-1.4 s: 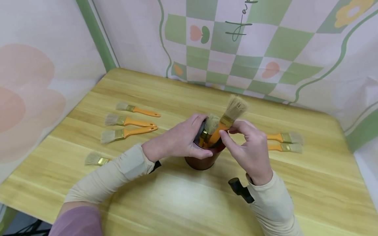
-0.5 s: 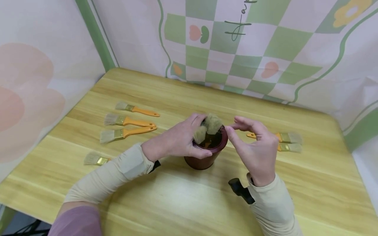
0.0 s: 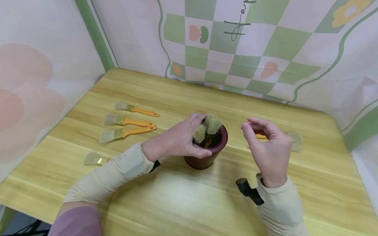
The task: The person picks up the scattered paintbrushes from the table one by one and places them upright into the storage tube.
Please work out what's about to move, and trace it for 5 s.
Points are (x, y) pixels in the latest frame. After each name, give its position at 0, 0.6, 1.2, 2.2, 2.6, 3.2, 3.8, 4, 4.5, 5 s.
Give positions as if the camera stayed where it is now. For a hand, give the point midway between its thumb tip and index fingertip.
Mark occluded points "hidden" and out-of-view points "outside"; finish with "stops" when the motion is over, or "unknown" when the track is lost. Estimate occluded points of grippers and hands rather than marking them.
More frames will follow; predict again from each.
orange-handled paintbrush: (294, 148) (294, 148) (294, 148) (273, 146) (276, 155) (285, 157) (293, 148) (298, 145) (301, 130) (299, 119)
right hand: (253, 123) (282, 138) (289, 155) (285, 150) (286, 157) (291, 158) (298, 152) (301, 149) (304, 131) (297, 122)

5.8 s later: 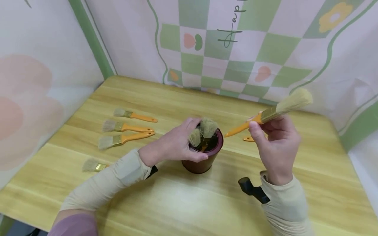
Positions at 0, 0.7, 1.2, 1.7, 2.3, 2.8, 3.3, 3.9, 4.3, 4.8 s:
orange-handled paintbrush: (265, 117) (233, 125) (219, 132) (215, 134) (198, 144) (198, 144) (198, 144) hidden hidden hidden
orange-handled paintbrush: (249, 139) (249, 139) (249, 139) (249, 139) (249, 139) (249, 139) (249, 139) (249, 139) (249, 139) (266, 136)
right hand: (263, 119) (234, 129) (224, 138) (222, 140) (230, 135) (231, 133) (243, 131) (278, 134) (282, 139) (282, 141)

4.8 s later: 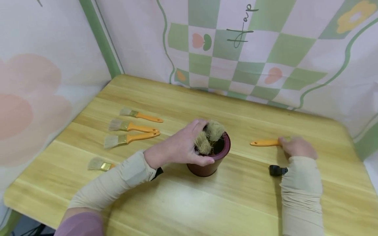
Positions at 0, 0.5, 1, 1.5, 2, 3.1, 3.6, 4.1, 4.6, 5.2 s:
orange-handled paintbrush: (278, 142) (278, 149) (279, 152) (283, 147) (288, 138) (290, 128) (290, 122) (285, 119) (286, 118) (279, 123)
right hand: (292, 146) (290, 148) (292, 147) (295, 149) (295, 145) (295, 133) (294, 128) (287, 127) (277, 125) (269, 130)

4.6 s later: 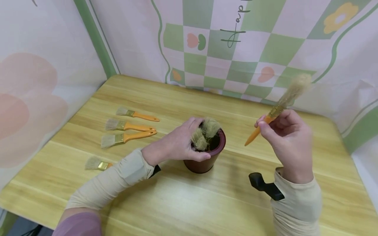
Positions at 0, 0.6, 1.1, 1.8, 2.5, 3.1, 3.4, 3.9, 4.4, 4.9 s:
orange-handled paintbrush: (274, 113) (268, 118) (250, 122) (225, 127) (210, 133) (210, 133) (210, 133) hidden hidden hidden
left hand: (216, 137) (216, 137) (216, 137) (215, 137) (214, 137) (215, 137) (214, 137) (214, 137) (214, 138) (197, 131)
right hand: (268, 121) (260, 125) (242, 128) (225, 134) (231, 132) (229, 137) (225, 139) (211, 139) (207, 137) (206, 137)

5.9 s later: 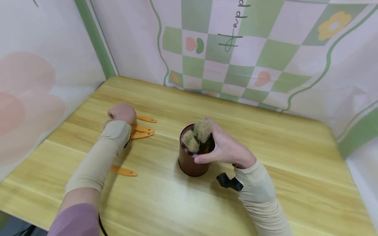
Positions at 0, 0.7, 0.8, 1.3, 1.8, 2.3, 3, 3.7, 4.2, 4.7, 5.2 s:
orange-handled paintbrush: (138, 117) (138, 117) (138, 117) (140, 117) (138, 119) (141, 120) (140, 110) (157, 100) (170, 101) (173, 100) (180, 99)
left hand: (135, 114) (139, 112) (140, 113) (137, 111) (141, 113) (145, 117) (149, 108) (166, 104) (179, 104) (183, 103) (191, 106)

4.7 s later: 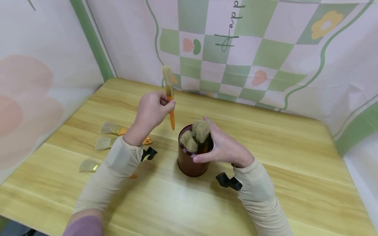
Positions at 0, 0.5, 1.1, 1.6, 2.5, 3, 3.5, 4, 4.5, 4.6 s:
orange-handled paintbrush: (171, 99) (176, 98) (191, 106) (196, 104) (207, 120) (197, 144) stops
left hand: (181, 103) (188, 105) (201, 115) (207, 113) (218, 126) (206, 114) (165, 117) (151, 129) (144, 130) (142, 128)

